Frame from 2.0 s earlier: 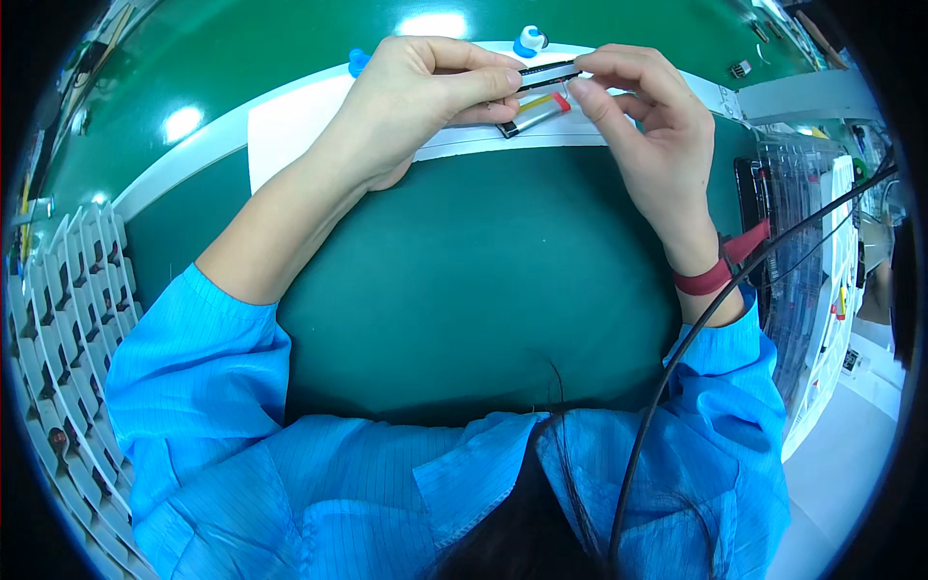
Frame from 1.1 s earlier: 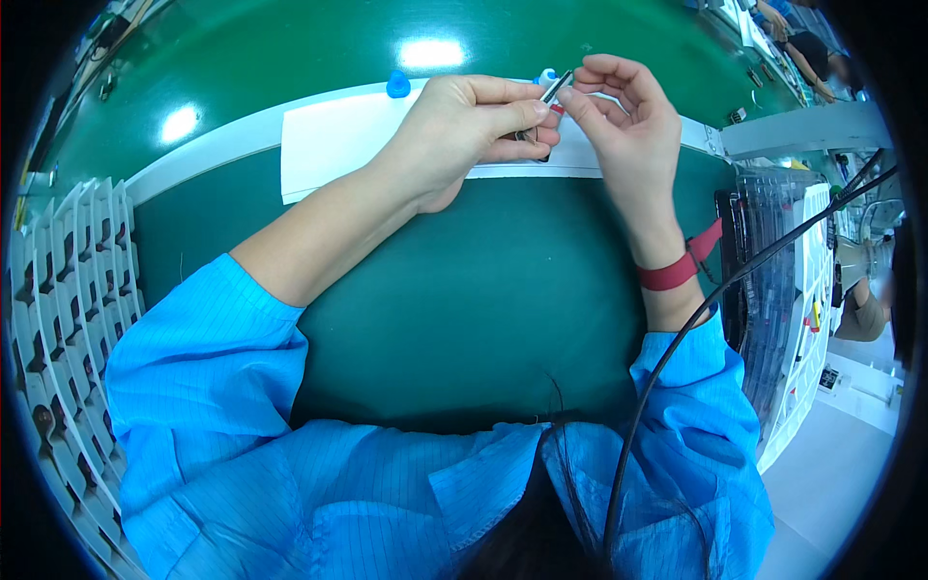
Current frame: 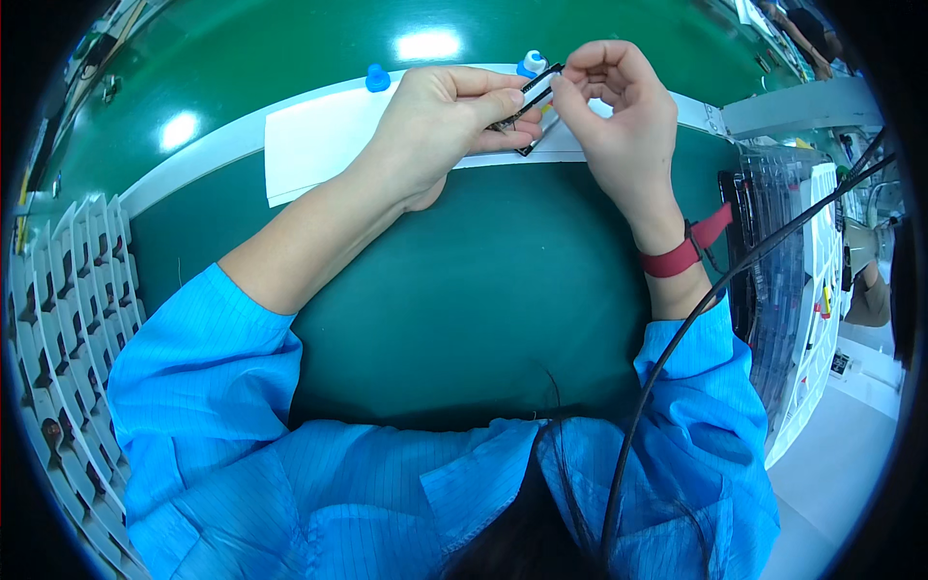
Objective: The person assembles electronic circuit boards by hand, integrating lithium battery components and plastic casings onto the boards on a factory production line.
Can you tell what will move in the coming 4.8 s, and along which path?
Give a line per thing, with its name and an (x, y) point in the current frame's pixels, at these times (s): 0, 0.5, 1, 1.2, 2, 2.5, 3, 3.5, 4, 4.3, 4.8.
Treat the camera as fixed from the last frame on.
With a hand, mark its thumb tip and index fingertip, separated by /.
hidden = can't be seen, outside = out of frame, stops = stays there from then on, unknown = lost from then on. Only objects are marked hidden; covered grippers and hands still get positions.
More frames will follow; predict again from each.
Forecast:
black circuit board with wired battery: (531, 97) (533, 91) (520, 90) (527, 91) (526, 103) (530, 132) (539, 105) (539, 106) (542, 108) (542, 118) (535, 127)
white adhesive tape strip with liner: (538, 90) (540, 83) (508, 101) (531, 98) (535, 99) (542, 116) (546, 85) (546, 86) (548, 89) (551, 94) (545, 110)
left hand: (522, 92)/(534, 89) (523, 90)/(534, 94) (513, 69)/(535, 85) (516, 69)/(540, 89) (525, 84)/(545, 103) (534, 103)/(554, 115) (547, 101)/(566, 92) (545, 100)/(559, 86) (545, 106)/(557, 88) (551, 108)/(566, 98) (541, 115)/(559, 117)
right hand: (558, 82)/(568, 62) (555, 79)/(585, 48) (542, 113)/(545, 96) (564, 95)/(568, 65) (567, 79)/(581, 50) (581, 84)/(580, 63) (564, 84)/(577, 66) (571, 81)/(584, 66) (567, 88)/(572, 77) (577, 89)/(586, 66) (577, 117)/(580, 88)

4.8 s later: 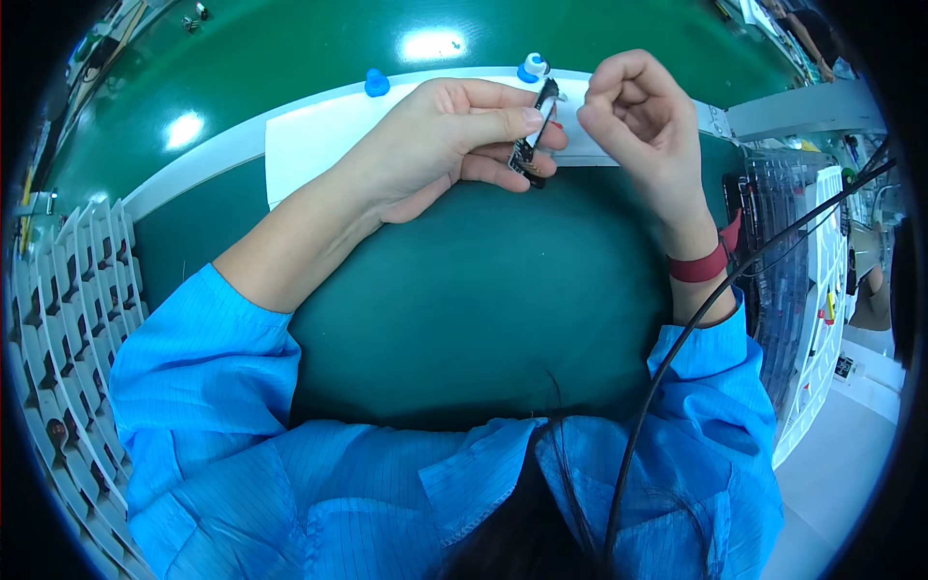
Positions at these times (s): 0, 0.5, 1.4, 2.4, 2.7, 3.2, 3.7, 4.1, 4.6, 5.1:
black circuit board with wired battery: (535, 132) (533, 107) (540, 93) (559, 117) (557, 120) (555, 125) (546, 115) (535, 98) (604, 36) (660, 54)
black circuit board with wired battery: (194, 17) (194, 17) (194, 17) (194, 17) (194, 17) (194, 17) (194, 17) (194, 17) outside outside
white adhesive tape strip with liner: (545, 115) (644, 4) (693, 11) stops
left hand: (541, 119)/(560, 121) (523, 87)/(551, 89) (511, 77)/(546, 69) (544, 130)/(546, 95) (541, 130)/(549, 96) (548, 137)/(556, 105) (539, 146)/(543, 116) (533, 125)/(549, 84) outside outside
right hand: (578, 121)/(581, 92) (651, 41)/(653, 7) (598, 89)/(547, 91) (558, 106)/(574, 101) (555, 101)/(571, 95) (552, 105)/(571, 98) (590, 99)/(571, 90) (579, 90)/(571, 69) (628, 27)/(642, 21) (632, 7)/outside

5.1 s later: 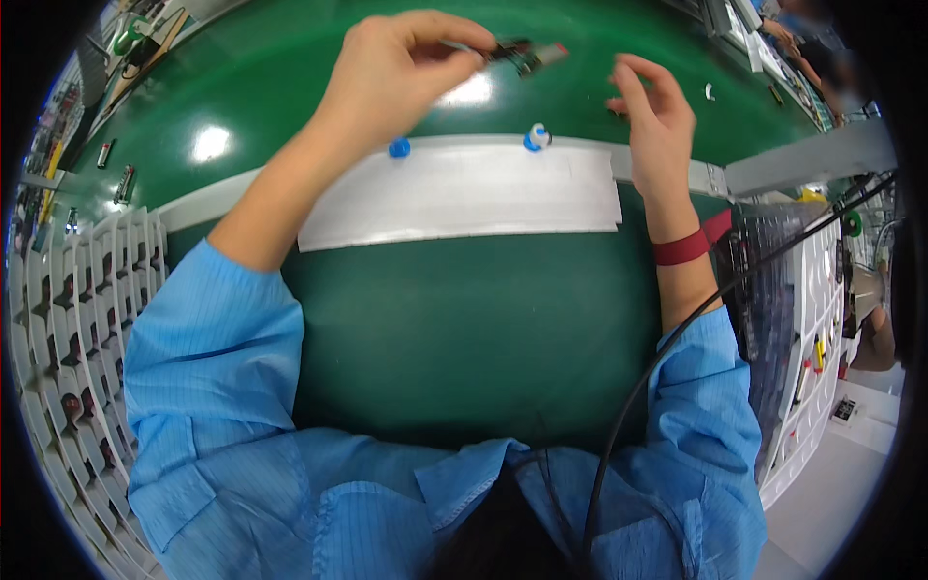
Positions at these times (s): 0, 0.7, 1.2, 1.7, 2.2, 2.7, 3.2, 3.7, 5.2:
black circuit board with wired battery: (523, 55) (482, 171) (530, 226) (525, 215) (512, 216) (513, 216) (512, 219) (522, 213) (516, 213)
white adhesive tape strip with liner: hidden hidden hidden (653, 168) (568, 206) (548, 185) stops
left hand: (469, 58)/(473, 45) (482, 122)/(502, 115) (527, 193)/(537, 184) (531, 182)/(539, 174) (527, 171)/(536, 175) (528, 169)/(535, 172) (527, 169)/(537, 173) (533, 178)/(538, 176) (531, 184)/(534, 175)
right hand: (634, 75)/(631, 64) (591, 170)/(584, 152) (596, 169)/(584, 161) (683, 177)/(690, 162) (605, 180)/(613, 167) (586, 180)/(593, 175) (587, 181)/(593, 176) (583, 183)/(592, 179) (577, 178)/(593, 169)

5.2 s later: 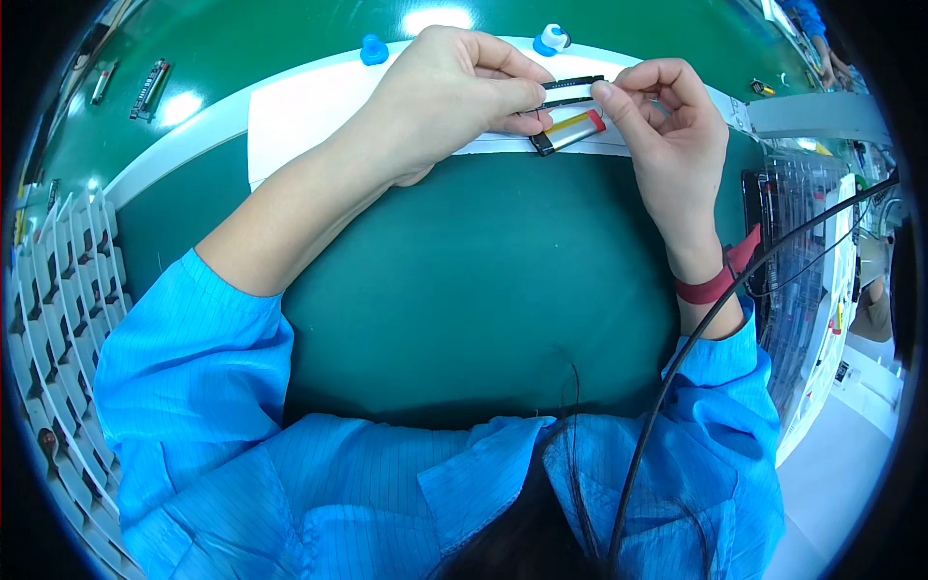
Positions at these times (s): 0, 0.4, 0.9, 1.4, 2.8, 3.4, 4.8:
black circuit board with wired battery: (567, 104) (575, 179) (576, 124) (576, 121) (584, 90) stops
white adhesive tape strip with liner: (568, 93) (581, 160) (582, 106) (578, 103) (532, 198) stops
left hand: (545, 94)/(546, 87) (569, 131)/(582, 152) (589, 108)/(593, 121) (584, 105)/(590, 124) (563, 92)/(577, 74) (571, 109)/(574, 79) (585, 126)/(584, 68)
right hand: (602, 90)/(620, 82) (631, 138)/(622, 103) (608, 88)/(634, 58) (596, 109)/(609, 91) (592, 70)/(600, 74) (602, 75)/(602, 60) (630, 54)/(617, 32)

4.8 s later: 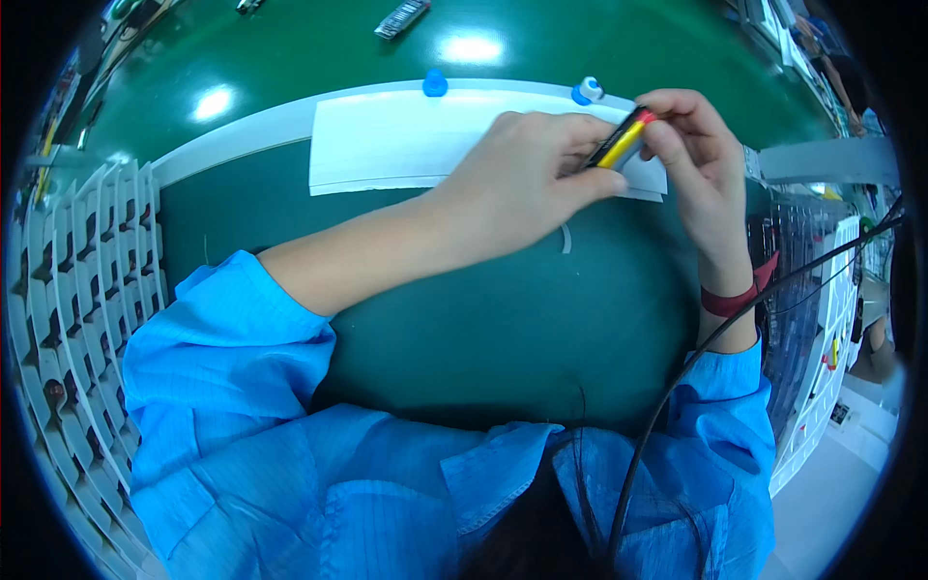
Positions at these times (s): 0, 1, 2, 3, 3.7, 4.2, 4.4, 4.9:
black circuit board with wired battery: (619, 142) (767, 126) stops
black circuit board with wired battery: (249, 4) outside (579, 141) (635, 158) (630, 153) (641, 149) (637, 149) (645, 183)
left hand: (616, 173)/(620, 122) outside (560, 109)/(553, 88) (596, 116)/(603, 115) (594, 108)/(596, 111) (605, 119)/(599, 115) (605, 119)/(599, 117) (628, 164)/(610, 162)
right hand: (659, 113)/(650, 91) (676, 121)/(672, 112) (644, 168)/(640, 154) (677, 130)/(664, 124) (660, 134)/(660, 122) (658, 133)/(659, 125) (655, 127)/(665, 118) (646, 156)/(644, 131)

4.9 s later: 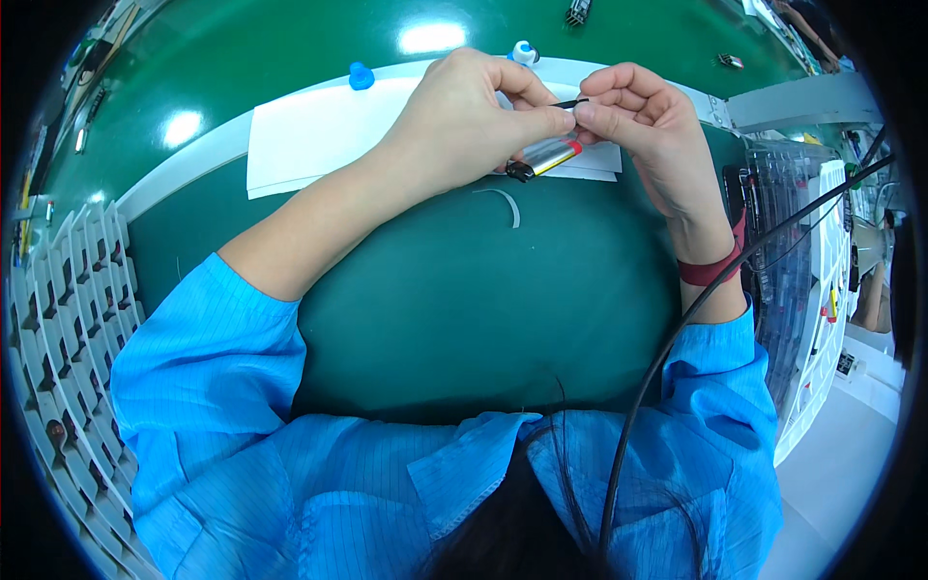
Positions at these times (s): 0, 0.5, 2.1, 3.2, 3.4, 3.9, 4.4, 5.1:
black circuit board with wired battery: (554, 138) (571, 156) (569, 102) (568, 101) (567, 98) (568, 104) stops
white adhesive tape strip with liner: (570, 112) (582, 129) (692, 153) hidden hidden hidden hidden hidden
left hand: (568, 124)/(551, 126) (563, 142)/(583, 151) (565, 91)/(583, 94) (567, 111)/(570, 89) (562, 112)/(568, 88) (563, 113)/(569, 93) (565, 121)/(572, 96) (552, 137)/(568, 102)
right hand: (587, 113)/(582, 88) (605, 121)/(602, 71) (676, 100)/(669, 84) (594, 82)/(602, 78) (603, 85)/(605, 76) (579, 83)/(597, 58) (577, 82)/(597, 66) (616, 80)/(588, 69)

